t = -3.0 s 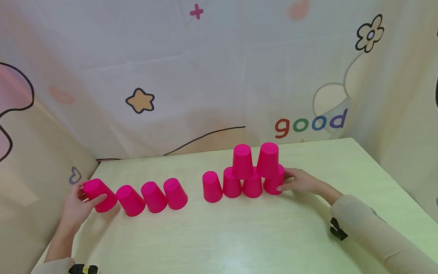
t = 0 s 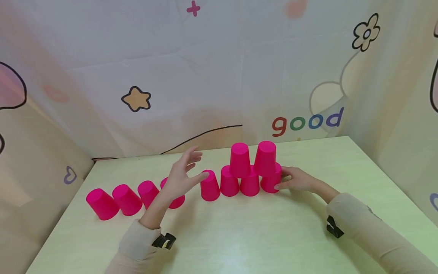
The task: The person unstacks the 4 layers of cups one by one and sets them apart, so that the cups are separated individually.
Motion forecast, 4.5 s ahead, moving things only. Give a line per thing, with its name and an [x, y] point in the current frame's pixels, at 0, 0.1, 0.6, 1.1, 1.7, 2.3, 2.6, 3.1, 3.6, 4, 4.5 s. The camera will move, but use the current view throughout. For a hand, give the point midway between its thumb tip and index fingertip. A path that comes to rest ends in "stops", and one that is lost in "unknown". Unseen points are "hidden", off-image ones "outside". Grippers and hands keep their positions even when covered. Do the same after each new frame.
pink plastic cup: [240, 160] [240, 160] [240, 160] [240, 160] [238, 160] [228, 163] [217, 169] [200, 180] [176, 196] [162, 206] [164, 210]
left hand: [207, 158] [211, 156] [232, 153] [241, 152] [241, 152] [231, 156] [222, 161] [206, 172] [182, 186] [169, 194] [169, 200]

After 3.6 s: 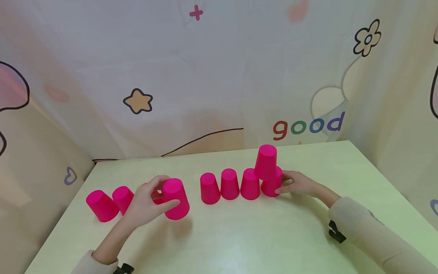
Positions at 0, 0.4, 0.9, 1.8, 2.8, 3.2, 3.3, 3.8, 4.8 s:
pink plastic cup: [176, 199] [162, 209] [164, 213] [159, 214] stops
left hand: [182, 188] [169, 196] [169, 202] [166, 191] [220, 152] [240, 148] [245, 149] [264, 153] [262, 154]

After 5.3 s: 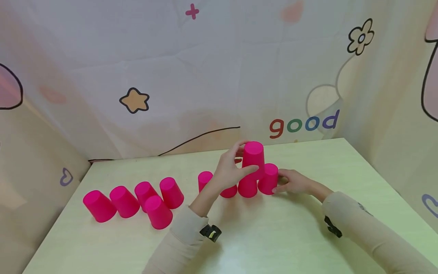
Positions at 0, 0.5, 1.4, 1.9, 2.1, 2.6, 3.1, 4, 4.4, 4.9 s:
pink plastic cup: [253, 160] [243, 160] [207, 183] [159, 197] [139, 200] [120, 208] [131, 214] stops
left hand: [253, 152] [243, 153] [207, 175] [162, 187] [146, 190] [127, 196] [137, 202] [138, 195] [144, 181] [170, 171]

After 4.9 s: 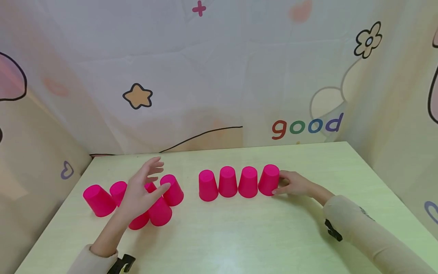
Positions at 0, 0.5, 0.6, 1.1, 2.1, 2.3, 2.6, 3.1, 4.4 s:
pink plastic cup: [208, 186] [208, 186] [208, 186] [208, 186] [208, 185] [207, 183] [206, 182] [204, 182] [159, 177]
left hand: [172, 169] [194, 170] [197, 171] [207, 174] [211, 174] [211, 173] [210, 171] [207, 171] [164, 168]

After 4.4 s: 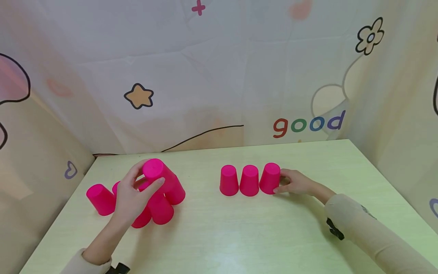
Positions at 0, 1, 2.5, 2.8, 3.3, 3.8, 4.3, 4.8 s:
pink plastic cup: [159, 176] [111, 180] [109, 214] [111, 217] [105, 215] stops
left hand: [165, 167] [117, 171] [117, 202] [119, 205] [116, 188] [141, 163] [179, 153] [213, 155]

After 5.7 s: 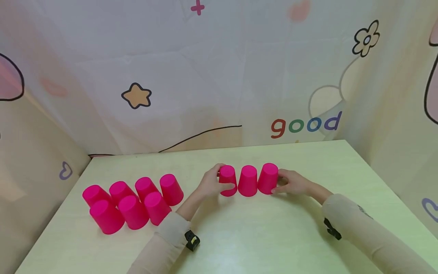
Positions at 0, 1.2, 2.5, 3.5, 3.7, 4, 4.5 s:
pink plastic cup: [228, 180] [205, 197] [130, 233] [114, 235] stops
left hand: [232, 173] [210, 189] [139, 219] [124, 222] [123, 219] [123, 207] [167, 184]

